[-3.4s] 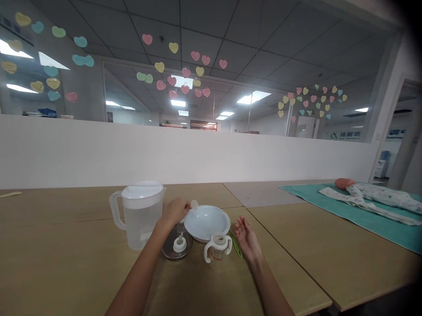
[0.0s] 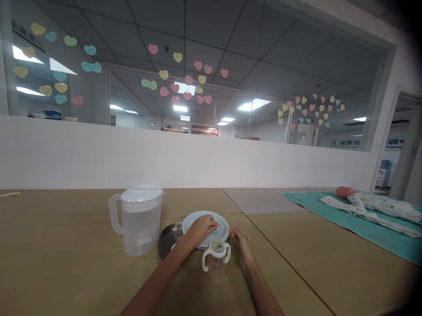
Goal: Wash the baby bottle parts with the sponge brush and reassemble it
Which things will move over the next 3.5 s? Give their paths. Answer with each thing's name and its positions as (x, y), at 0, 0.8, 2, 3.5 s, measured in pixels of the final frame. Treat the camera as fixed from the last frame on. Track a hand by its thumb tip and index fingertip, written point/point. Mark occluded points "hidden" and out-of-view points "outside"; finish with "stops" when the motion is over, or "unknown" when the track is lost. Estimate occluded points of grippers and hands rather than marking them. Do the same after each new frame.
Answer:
white screw collar with nipple: (176, 249) (176, 249) (176, 249) (177, 238)
bottle straw with disc and weighted tip: (218, 229) (215, 226) (207, 206) (217, 244)
left hand: (216, 226)/(219, 230) (213, 224)/(216, 224) (210, 203)/(211, 202) (184, 226)/(186, 227)
right hand: (234, 226)/(234, 238) (250, 228)/(250, 240) (232, 230)/(228, 237) (232, 231)/(229, 235)

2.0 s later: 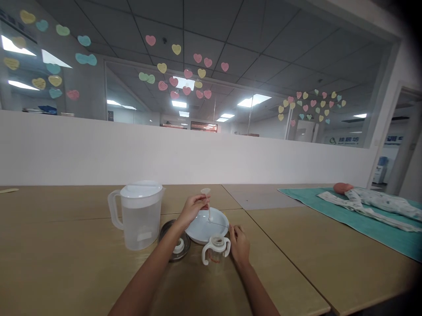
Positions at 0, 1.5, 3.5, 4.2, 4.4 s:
white screw collar with nipple: (179, 246) (177, 233) (236, 234) (213, 238) (213, 238)
bottle straw with disc and weighted tip: (207, 202) (217, 238) (215, 241) hidden hidden
left hand: (210, 199)/(211, 198) (184, 222)/(186, 222) (212, 265)/(214, 248) (208, 257)/(213, 243) (209, 257)/(213, 237)
right hand: (231, 225)/(228, 232) (232, 226)/(229, 230) (232, 237)/(237, 227) (214, 246)/(214, 232) (219, 245)/(218, 232)

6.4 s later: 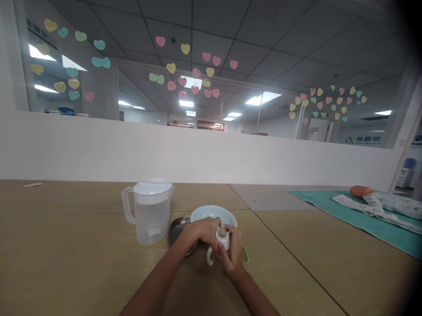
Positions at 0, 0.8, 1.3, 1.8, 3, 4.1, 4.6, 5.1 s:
clear dome bottle cap: (186, 221) (186, 221) (186, 224) (217, 212) (221, 228) hidden (222, 216) (208, 225)
left hand: (217, 257)/(221, 233) (213, 259)/(225, 231) (186, 225)/(192, 209) (215, 217)/(215, 205) (217, 241)/(218, 223) (223, 245)/(226, 230) (224, 227)/(225, 211) (211, 231)/(208, 220)

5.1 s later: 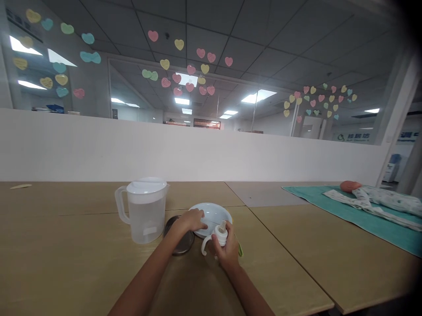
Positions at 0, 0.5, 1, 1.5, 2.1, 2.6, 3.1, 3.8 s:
white screw collar with nipple: (221, 232) (220, 232) (217, 227) (216, 230) (215, 230) (212, 214) (210, 202) (203, 204)
left hand: (206, 229)/(204, 218) (214, 216)/(218, 212) (222, 240)/(220, 223) (215, 243)/(217, 220) (217, 245)/(221, 214) (217, 223)/(218, 196) (218, 209)/(214, 186) (209, 214)/(207, 199)
right hand: (215, 235)/(222, 222) (213, 236)/(222, 222) (211, 239)/(220, 223) (212, 239)/(220, 223) (209, 239)/(218, 224) (209, 239)/(217, 226) (209, 240)/(214, 230) (208, 232)/(212, 231)

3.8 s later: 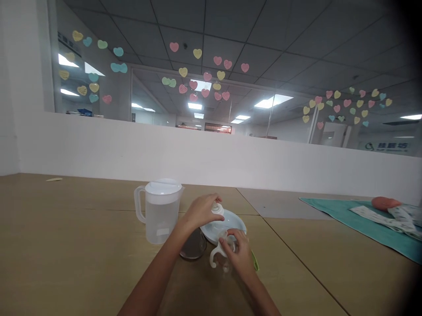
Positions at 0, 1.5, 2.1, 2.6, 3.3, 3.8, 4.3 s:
white screw collar with nipple: (218, 209) (218, 212) (242, 225) (246, 223) (238, 235) (237, 235) (229, 235)
bottle straw with disc and weighted tip: (229, 238) (229, 225) hidden hidden hidden (200, 240) hidden
left hand: (224, 220)/(221, 203) (229, 220)/(220, 214) (239, 236)/(234, 232) (230, 221)/(226, 221) (208, 259)/(205, 255) (202, 241)/(201, 238) (210, 228)/(209, 224)
right hand: (222, 238)/(225, 238) (229, 218)/(227, 226) (241, 228)/(232, 224) (244, 223)/(241, 220) (234, 231)/(236, 233) stops

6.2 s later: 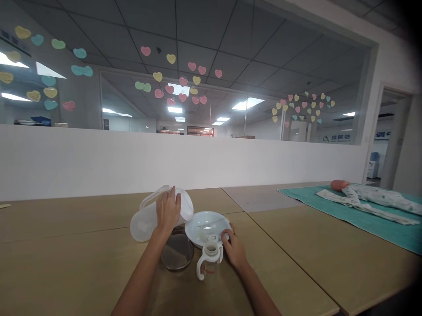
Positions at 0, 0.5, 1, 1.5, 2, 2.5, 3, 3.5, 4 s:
translucent plastic pitcher with lid: (160, 215) (168, 213) (176, 216) (182, 217) (162, 213) (154, 217) (152, 219) (149, 223) (149, 223)
left hand: (178, 194)/(174, 187) (172, 190)/(171, 184) (191, 195)/(190, 187) (187, 194)/(187, 189) (150, 183)/(147, 181) (138, 189)/(134, 188) unknown

